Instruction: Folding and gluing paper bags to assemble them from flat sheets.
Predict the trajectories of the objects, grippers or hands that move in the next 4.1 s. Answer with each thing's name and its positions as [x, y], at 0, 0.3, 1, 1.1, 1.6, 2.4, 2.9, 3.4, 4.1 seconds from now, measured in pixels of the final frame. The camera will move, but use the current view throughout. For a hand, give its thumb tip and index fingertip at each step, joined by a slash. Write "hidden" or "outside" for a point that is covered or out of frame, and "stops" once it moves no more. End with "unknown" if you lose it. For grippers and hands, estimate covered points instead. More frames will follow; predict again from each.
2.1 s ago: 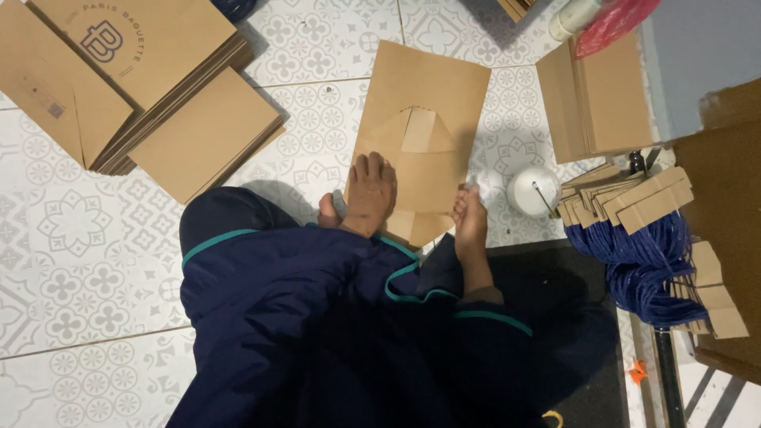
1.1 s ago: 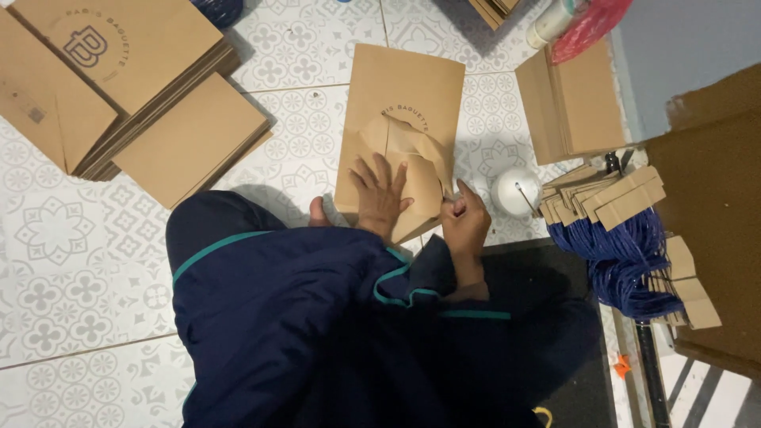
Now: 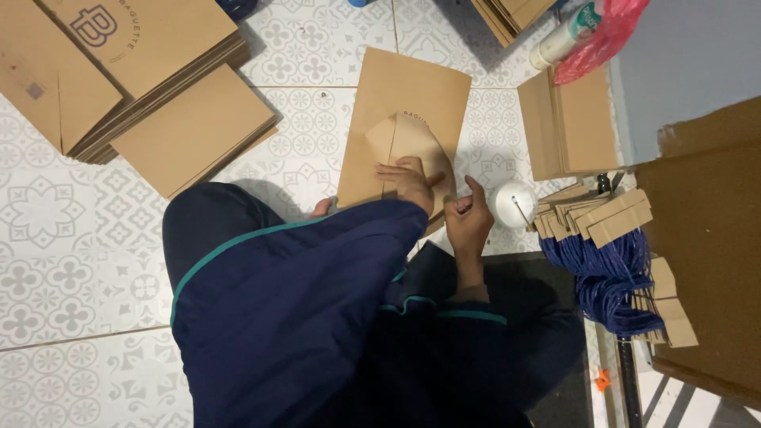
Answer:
small glue brush: [521, 212] [521, 212] [521, 212] [521, 212] [530, 212] [535, 210] [409, 185] [399, 204] [390, 195]
left hand: [405, 187]/[426, 157] [403, 181]/[411, 152] [403, 189]/[417, 162] [395, 196]/[394, 166] [385, 199]/[376, 165] [388, 202]/[371, 165] [374, 193]/[365, 159] stops
right hand: [452, 204]/[468, 179] [452, 206]/[468, 178] [431, 215]/[444, 192] [428, 216]/[440, 191] [515, 210]/[519, 197] [538, 217]/[539, 215] [419, 195]/[414, 187] [397, 204]/[393, 205] [391, 209]/[390, 202]

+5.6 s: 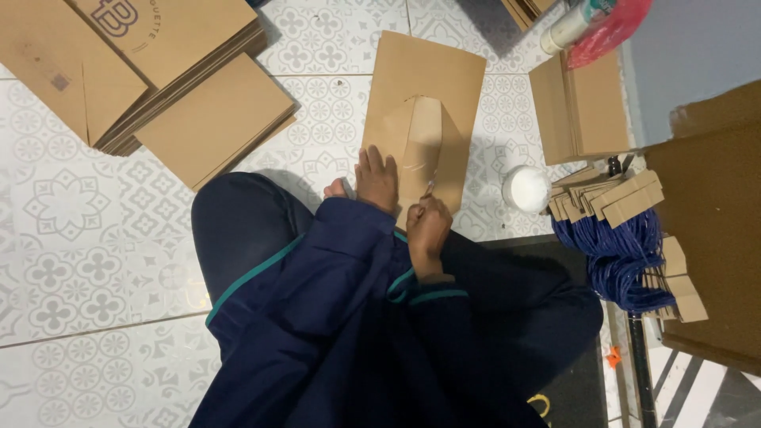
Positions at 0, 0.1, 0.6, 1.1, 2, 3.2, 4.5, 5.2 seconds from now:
small glue brush: [426, 195] [428, 189] [453, 166] [537, 166] [539, 185] [419, 120] [421, 121] [434, 125]
left hand: [391, 178]/[388, 155] [388, 175]/[387, 156] [405, 176]/[385, 159] [416, 198]/[383, 158] [421, 196]/[387, 157] stops
right hand: [420, 206]/[419, 206] [422, 197]/[422, 197] [458, 165]/[456, 164] [535, 180]/[534, 169] [551, 196]/[547, 191] [426, 132]/[425, 128] [421, 135]/[421, 134] [439, 138]/[438, 135]

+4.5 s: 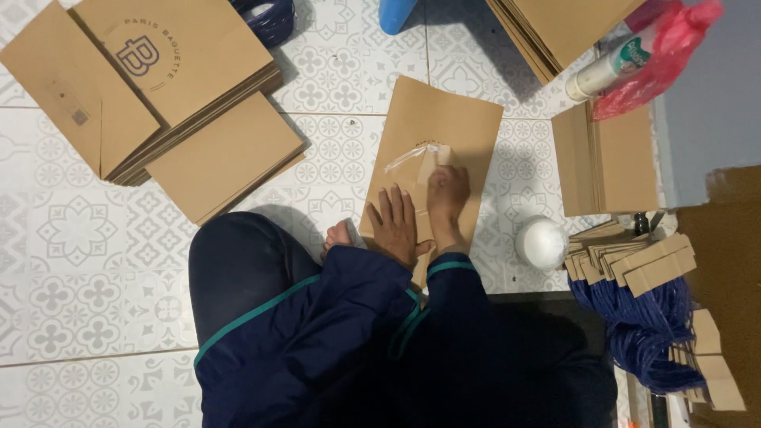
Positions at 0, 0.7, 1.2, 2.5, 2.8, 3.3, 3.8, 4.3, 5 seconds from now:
small glue brush: [438, 163] [450, 168] [484, 198] [494, 197] [467, 162] [486, 187] [489, 194] [469, 162] [505, 171]
right hand: [436, 177]/[436, 175] [455, 182]/[454, 177] [497, 203]/[490, 202] [510, 197]/[506, 199] [483, 167]/[478, 168] [500, 191]/[497, 192] [504, 195]/[500, 198] [483, 171]/[479, 171] [517, 190]/[514, 183]

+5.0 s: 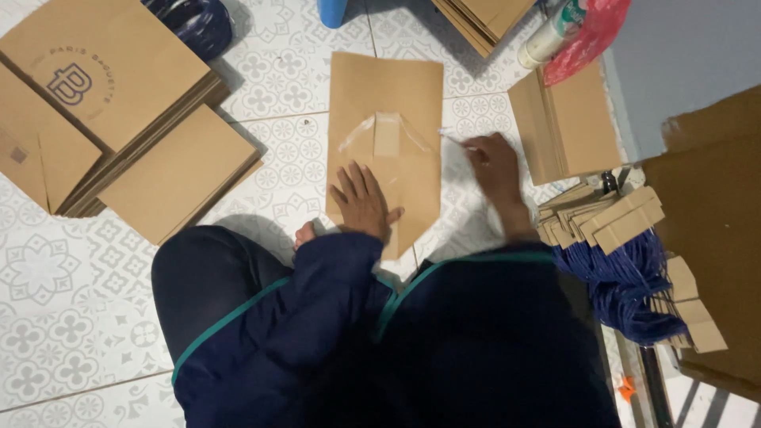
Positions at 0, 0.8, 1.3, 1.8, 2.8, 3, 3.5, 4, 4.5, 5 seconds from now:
small glue brush: [455, 140] [517, 223] [539, 214] [444, 225] [433, 234] [449, 221] [447, 223] [449, 221] [447, 221] [414, 249]
left hand: [400, 214]/[364, 170] [347, 203]/[350, 175] [351, 204]/[352, 175] [356, 211]/[353, 176] stops
right hand: [470, 157]/[467, 150] [528, 230]/[523, 226] [543, 231]/[543, 222] [456, 236]/[449, 228] [450, 239]/[441, 234] [462, 230]/[454, 225] [460, 234]/[452, 229] [462, 229]/[453, 224] [460, 230]/[452, 226] [430, 254]/[421, 251]

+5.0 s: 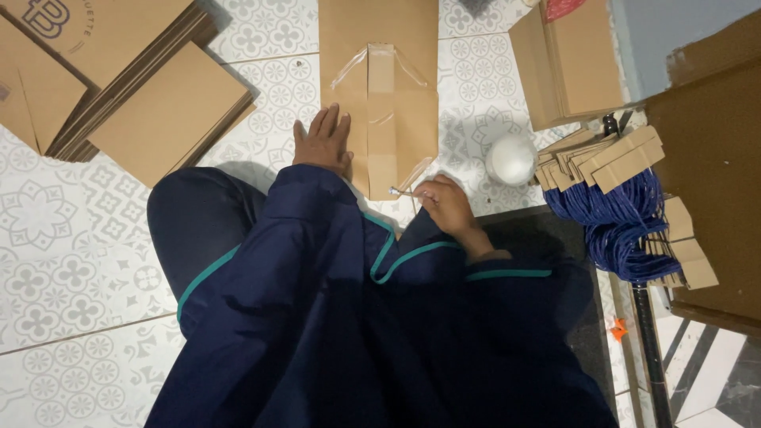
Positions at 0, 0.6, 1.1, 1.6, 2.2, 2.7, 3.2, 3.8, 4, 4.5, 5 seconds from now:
small glue brush: [407, 194] [397, 199] [396, 194] [431, 168] [519, 173] [411, 165] [360, 170] [351, 164] [368, 178] [347, 159] [343, 159]
left hand: [350, 153]/[346, 117] [350, 153]/[347, 117] [350, 153]/[348, 116] [346, 153]/[343, 121] [339, 160]/[345, 124] [329, 159]/[344, 129] stops
right hand: [423, 199]/[414, 195] [412, 203]/[404, 202] [410, 198]/[402, 196] [452, 181]/[443, 175] [532, 178]/[524, 173] [430, 174]/[424, 164] [375, 164]/[372, 164] [366, 161]/[360, 163] [380, 169]/[379, 169] [359, 153]/[356, 159] [355, 153]/[352, 158]

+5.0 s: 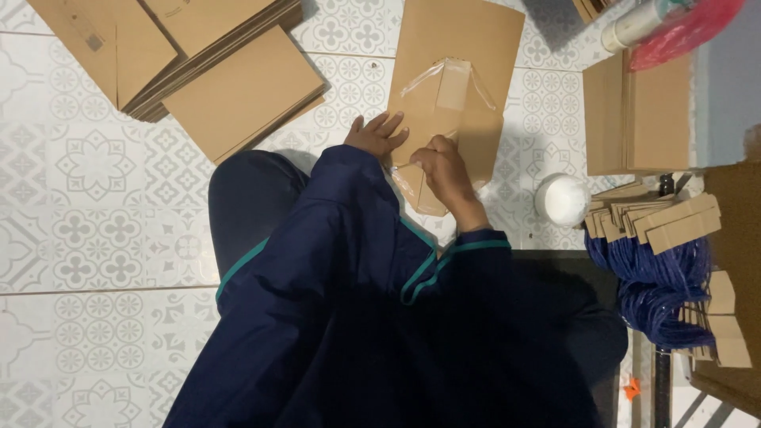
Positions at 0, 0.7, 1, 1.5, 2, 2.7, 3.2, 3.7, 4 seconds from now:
small glue brush: [405, 165] [420, 180] [424, 187] [433, 198] [439, 202] hidden hidden hidden hidden
left hand: [385, 155]/[404, 135] [384, 153]/[405, 134] [384, 152]/[406, 132] [386, 152]/[406, 133] [388, 148]/[407, 132] [403, 123]/[406, 117] [399, 114]/[402, 87] [399, 109]/[408, 79] [408, 98]/[415, 81]
right hand: [419, 162]/[415, 167] [432, 176]/[428, 177] [440, 181]/[434, 183] [447, 191]/[440, 191] [456, 198]/[448, 194] [530, 154]/[537, 136] [482, 127]/[494, 87] [486, 127]/[492, 106] [491, 127]/[494, 107]

